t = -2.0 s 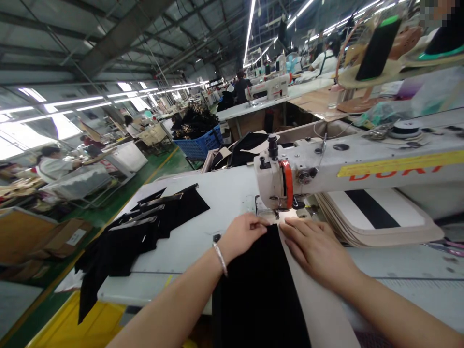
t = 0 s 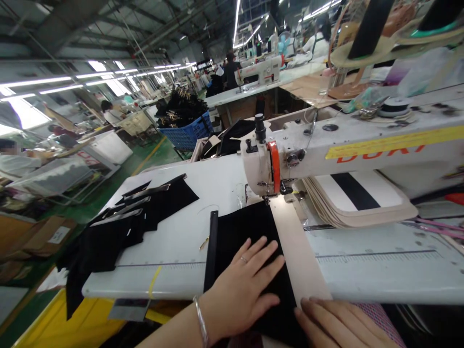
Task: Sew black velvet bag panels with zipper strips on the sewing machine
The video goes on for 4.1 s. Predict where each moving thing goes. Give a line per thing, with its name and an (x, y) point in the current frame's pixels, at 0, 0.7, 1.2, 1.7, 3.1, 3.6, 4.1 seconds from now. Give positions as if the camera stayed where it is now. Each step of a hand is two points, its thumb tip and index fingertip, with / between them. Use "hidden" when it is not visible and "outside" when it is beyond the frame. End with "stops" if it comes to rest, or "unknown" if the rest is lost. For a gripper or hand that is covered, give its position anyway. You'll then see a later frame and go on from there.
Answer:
black velvet panel with zipper: (246, 246) (243, 228) (238, 209) (234, 193) (231, 176) (221, 155) (205, 146)
beige bag panel: (297, 261) (291, 235) (285, 220) (280, 207) (276, 201) (245, 158) (217, 153)
left hand: (279, 310)/(287, 270) (281, 297)/(289, 284) (271, 260)/(280, 254) (266, 231)/(274, 227) (262, 211)/(268, 209) (240, 187)/(239, 177) (196, 177)/(199, 166)

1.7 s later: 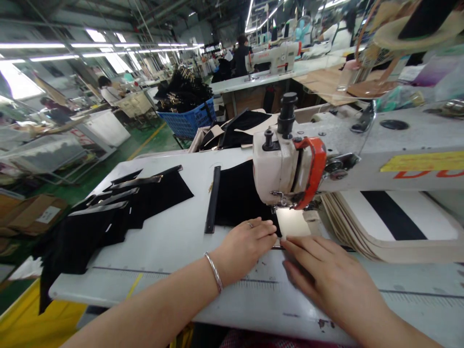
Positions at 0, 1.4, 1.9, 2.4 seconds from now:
black velvet panel with zipper: (236, 198) (234, 176) (224, 148) (206, 135)
beige bag panel: (291, 220) (285, 211) (252, 155) (219, 146)
left hand: (271, 246)/(280, 241) (266, 218)/(273, 217) (241, 186)/(242, 176) (192, 170)/(197, 157)
right hand: (292, 264)/(283, 245) (285, 239)/(277, 218) unknown

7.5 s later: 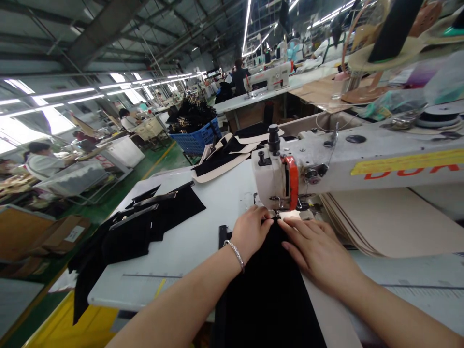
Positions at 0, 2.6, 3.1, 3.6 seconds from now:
black velvet panel with zipper: (262, 290) (253, 235) (249, 216) (244, 199)
beige bag panel: (323, 304) (304, 248) (299, 232) (294, 222)
left hand: (271, 221)/(271, 220) (285, 306)/(296, 297) (281, 268)/(292, 262) (277, 240)/(284, 235)
right hand: (287, 244)/(281, 223) (319, 311)/(299, 299) (306, 284)/(295, 267) (297, 254)/(288, 237)

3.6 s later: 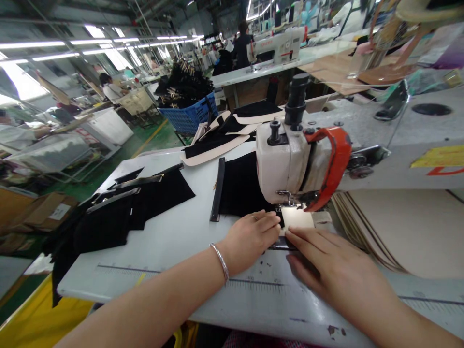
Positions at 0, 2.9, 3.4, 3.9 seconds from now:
black velvet panel with zipper: (209, 142) (210, 107) hidden hidden
beige bag panel: (215, 152) (215, 116) hidden hidden
black velvet panel with zipper: (239, 189) (214, 120) hidden hidden
beige bag panel: (297, 218) (220, 129) hidden hidden
left hand: (275, 237)/(283, 232) (179, 144)/(183, 142) (258, 118)/(260, 96) (227, 240)/(236, 222)

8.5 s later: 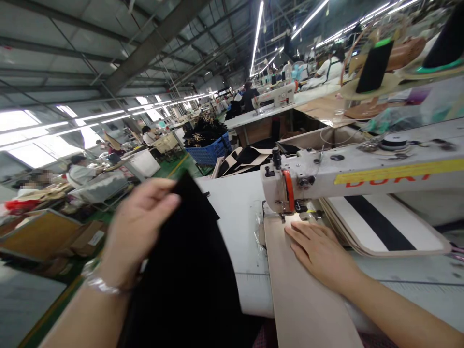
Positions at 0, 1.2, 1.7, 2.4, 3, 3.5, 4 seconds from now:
black velvet panel with zipper: (185, 276) (273, 284) (273, 288) (265, 263) (266, 262) (262, 238) (258, 219)
beige bag panel: (304, 290) (320, 293) (321, 293) (314, 276) (313, 266) (306, 247) (301, 234)
left hand: (210, 209)/(214, 204) (284, 234)/(287, 231) (282, 235)/(287, 230) outside/(306, 326) (291, 271)/(298, 251) (291, 295)/(301, 292) (286, 263)/(295, 259)
right hand: (296, 244)/(287, 230) (293, 250)/(288, 231) (295, 251)/(289, 232) outside/(317, 340) unknown

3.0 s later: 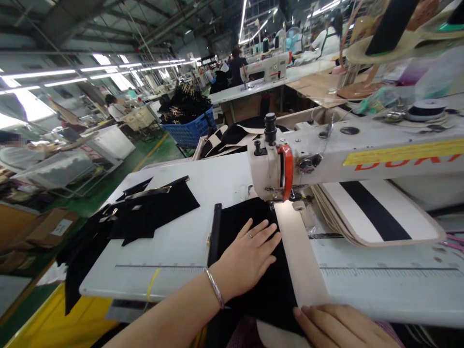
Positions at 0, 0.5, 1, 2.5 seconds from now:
black velvet panel with zipper: (250, 256) (246, 229) (242, 207) (236, 180)
beige bag panel: (301, 259) (295, 239) (290, 223) (283, 209)
left hand: (277, 265)/(285, 243) (276, 292)/(287, 287) (272, 256)/(282, 251) (266, 213)/(271, 212)

